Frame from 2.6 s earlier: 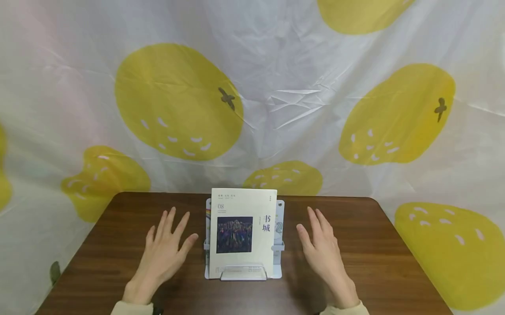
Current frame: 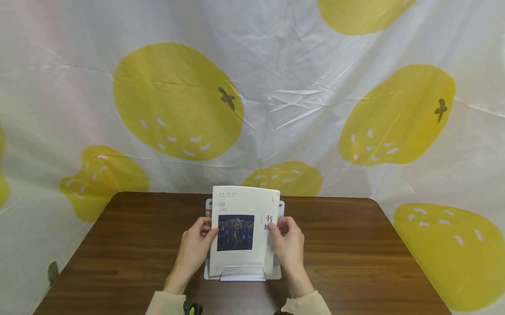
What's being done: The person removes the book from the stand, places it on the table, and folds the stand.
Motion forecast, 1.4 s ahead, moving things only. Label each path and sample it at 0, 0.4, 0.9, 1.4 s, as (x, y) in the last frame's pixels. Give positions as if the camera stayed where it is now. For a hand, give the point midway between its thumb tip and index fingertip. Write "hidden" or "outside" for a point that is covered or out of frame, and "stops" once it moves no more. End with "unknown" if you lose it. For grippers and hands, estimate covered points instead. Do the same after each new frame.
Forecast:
white book with dark cover picture: (245, 231) (245, 220) (246, 206) (246, 197)
left hand: (221, 221) (221, 213) (221, 200) (219, 189)
right hand: (275, 220) (276, 211) (278, 201) (277, 192)

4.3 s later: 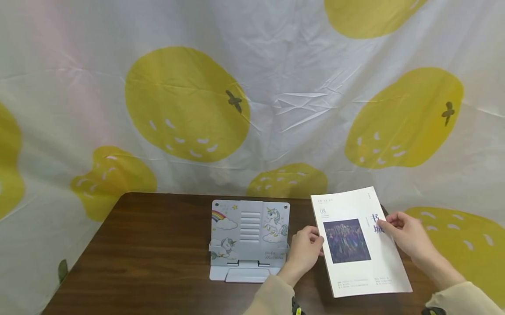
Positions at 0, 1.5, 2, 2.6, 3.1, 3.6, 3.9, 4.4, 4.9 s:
white book with dark cover picture: (360, 241) (358, 269) (358, 270) (356, 271) stops
left hand: (322, 230) (324, 254) (323, 255) (323, 258) (322, 258) (320, 257) (320, 257) (323, 253) (324, 257)
right hand: (376, 219) (371, 247) (370, 248) (371, 252) (369, 255) (368, 255) (369, 256) (356, 239) (325, 220)

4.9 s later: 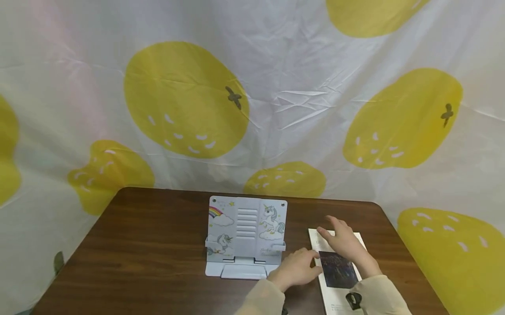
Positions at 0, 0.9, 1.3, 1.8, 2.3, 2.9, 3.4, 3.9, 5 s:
left hand: (320, 256) (265, 220) (236, 210) (218, 207) (217, 207) (217, 207) (215, 209) (213, 213) (211, 228)
right hand: (321, 219) (290, 206) (285, 206) (284, 207) (283, 209) (282, 210) (281, 209) (276, 202) (259, 188)

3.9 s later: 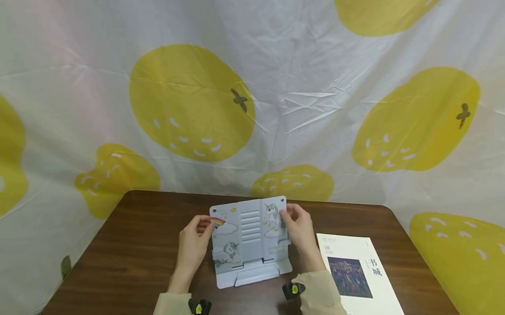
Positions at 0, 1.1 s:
left hand: (219, 218) (216, 232)
right hand: (283, 206) (265, 191)

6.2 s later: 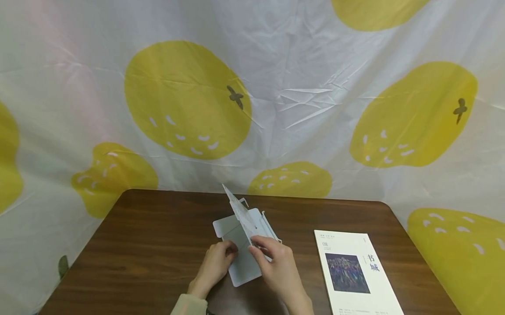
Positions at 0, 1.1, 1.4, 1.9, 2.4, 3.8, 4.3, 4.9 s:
folding book stand with unicorn print: (248, 237) (257, 235) (259, 234) (259, 234) (259, 234) (254, 236) (250, 237) (246, 236)
left hand: (241, 248) (242, 248) (242, 249) (243, 248) (243, 249) (243, 245) (237, 222) (231, 201)
right hand: (253, 239) (282, 224) (287, 222) (288, 221) (291, 221) (275, 227) (262, 234) (251, 242)

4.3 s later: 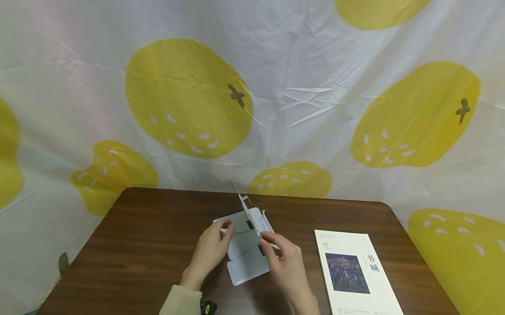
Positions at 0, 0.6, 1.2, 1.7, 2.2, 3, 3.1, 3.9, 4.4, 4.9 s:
folding book stand with unicorn print: (250, 236) (246, 235) (246, 235) (243, 236) (243, 237) (240, 239) (239, 240) (237, 245) stops
left hand: (237, 221) (231, 200) (230, 204) (223, 211) (220, 213) (215, 219) (215, 220) (208, 229) (207, 234) (206, 236)
right hand: (262, 233) (251, 241) (244, 247) (237, 253) (241, 252) (255, 246) (256, 246) (277, 235) stops

